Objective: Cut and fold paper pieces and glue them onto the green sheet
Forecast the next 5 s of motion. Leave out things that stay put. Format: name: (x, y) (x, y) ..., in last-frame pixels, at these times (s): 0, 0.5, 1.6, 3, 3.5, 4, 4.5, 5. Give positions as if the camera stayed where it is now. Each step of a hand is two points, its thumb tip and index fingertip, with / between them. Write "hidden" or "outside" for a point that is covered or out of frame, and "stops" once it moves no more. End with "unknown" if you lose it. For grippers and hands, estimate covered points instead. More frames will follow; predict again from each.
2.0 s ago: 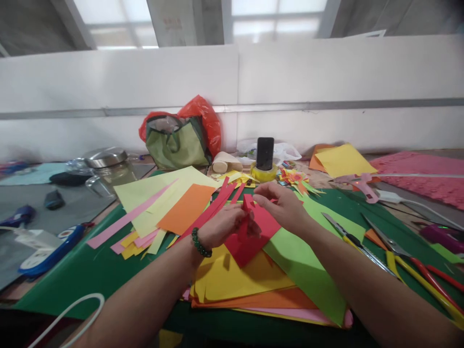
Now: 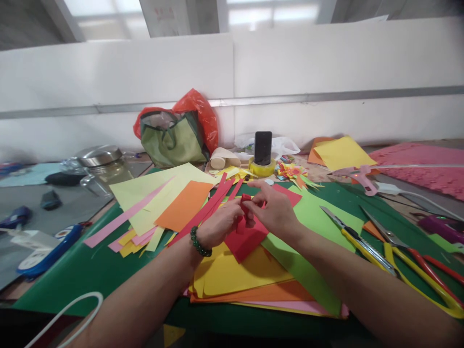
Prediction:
red paper strip: (245, 201) (244, 203) (249, 205) (253, 198) (253, 188) (257, 191) (258, 188) (249, 196)
left hand: (245, 217)/(249, 214) (244, 214)/(248, 217) (255, 208)/(252, 215) (257, 206)/(257, 219) (252, 200)/(254, 210) (256, 201)/(258, 211) (258, 204)/(257, 215) (250, 197)/(250, 209)
right hand: (246, 201)/(245, 185) (243, 201)/(246, 192) (244, 196)/(254, 201) (253, 184)/(260, 190) (263, 176)/(258, 184) (247, 190)/(258, 196) (254, 180)/(257, 190) (255, 196)/(245, 186)

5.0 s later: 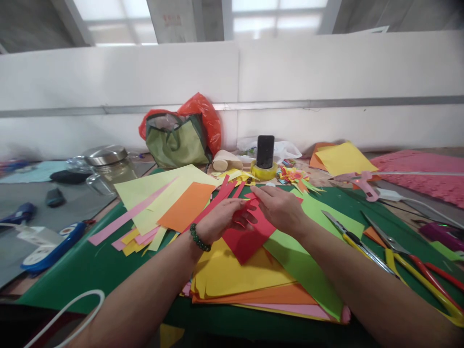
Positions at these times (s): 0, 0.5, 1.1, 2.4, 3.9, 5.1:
red paper strip: (252, 198) (257, 198) (251, 206) (250, 205) (250, 217) (244, 228)
left hand: (253, 199)/(253, 211) (259, 210)/(254, 211) (258, 202)/(257, 212) (257, 203)/(255, 215) (261, 227)/(253, 237) (248, 224)/(239, 244)
right hand: (257, 198)/(248, 189) (255, 187)/(252, 194) (251, 195)/(256, 191) (254, 194)/(255, 192) (252, 218)/(256, 221) (254, 225)/(255, 232)

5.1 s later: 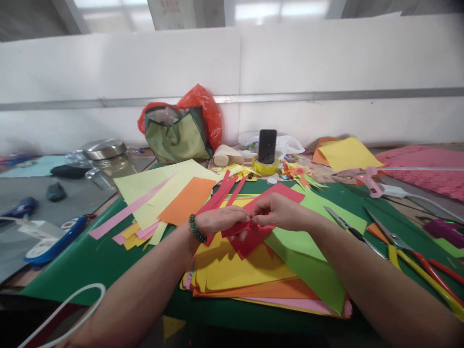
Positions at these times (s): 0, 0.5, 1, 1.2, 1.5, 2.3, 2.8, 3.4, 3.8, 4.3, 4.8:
red paper strip: (245, 223) (245, 223) (245, 222) (251, 215) (252, 215) (250, 219) (250, 207) stops
left hand: (249, 219)/(240, 239) (250, 220)/(241, 239) (253, 219)/(246, 237) (258, 223)/(248, 232) (256, 222)/(250, 226) (254, 223)/(252, 233) (256, 211)/(256, 218) (259, 210)/(254, 218) (258, 211)/(252, 221) (260, 215)/(258, 218) (258, 207)/(259, 219)
right hand: (255, 221)/(256, 228) (254, 221)/(256, 230) (253, 219)/(256, 226) (253, 215)/(259, 219) (253, 214)/(260, 216) (255, 218)/(258, 224) (250, 207)/(250, 200) (258, 204)/(254, 189) (258, 205)/(252, 190) (258, 207)/(251, 191) (253, 193)/(253, 190)

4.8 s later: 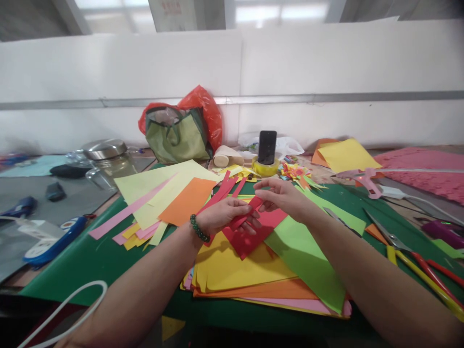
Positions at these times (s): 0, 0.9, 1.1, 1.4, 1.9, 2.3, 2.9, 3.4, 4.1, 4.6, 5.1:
red paper strip: (251, 207) (252, 210) (249, 206) (241, 197) (241, 196) (240, 198) (250, 206) stops
left hand: (258, 208)/(259, 219) (261, 209)/(261, 221) (258, 200)/(260, 212) (241, 182)/(249, 187) (243, 185)/(250, 191) (249, 188)/(249, 198) (259, 209)/(259, 210) (259, 213)/(260, 211) (249, 212)/(261, 209) (257, 209)/(259, 214) (261, 204)/(259, 213)
right hand: (254, 193)/(254, 191) (252, 202)/(253, 192) (253, 192)/(255, 187) (256, 193)/(252, 193) (249, 202)/(242, 205) (259, 191)/(250, 189) (252, 192)/(254, 197) stops

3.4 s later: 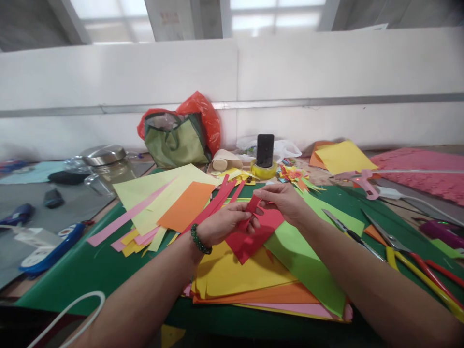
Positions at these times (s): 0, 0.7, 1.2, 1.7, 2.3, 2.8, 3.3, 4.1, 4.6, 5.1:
red paper strip: (250, 210) (250, 212) (250, 210) (250, 209) (248, 205) (249, 206) (245, 213) (244, 205) (241, 210) (248, 195)
left hand: (258, 217)/(259, 215) (248, 216)/(260, 212) (256, 213)/(258, 217) (260, 208)/(258, 217) (258, 204)/(257, 214) (254, 205)/(257, 216) (250, 210)/(247, 213) (242, 211)/(248, 206) (243, 210)/(250, 208) (253, 199)/(250, 188)
right hand: (253, 192)/(256, 196) (251, 194)/(255, 198) (251, 194)/(254, 198) (252, 193)/(255, 199) (248, 203)/(253, 206) (254, 201)/(249, 204) (251, 207)/(252, 211) (256, 197)/(247, 196) (250, 206)/(240, 208) (255, 197)/(252, 196)

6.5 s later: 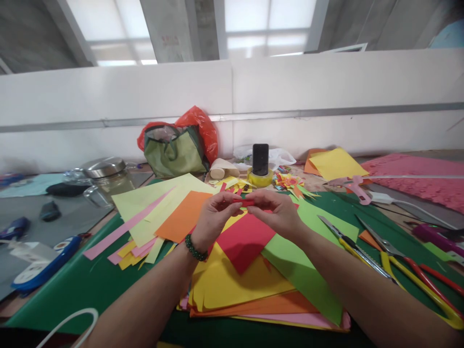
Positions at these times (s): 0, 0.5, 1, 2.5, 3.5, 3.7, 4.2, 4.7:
left hand: (247, 204)/(241, 201) (248, 209)/(245, 199) (247, 206)/(243, 202) (246, 210)/(240, 210) (253, 215)/(248, 208) (253, 213)/(251, 207) (248, 207)/(242, 209) (246, 205)/(245, 205)

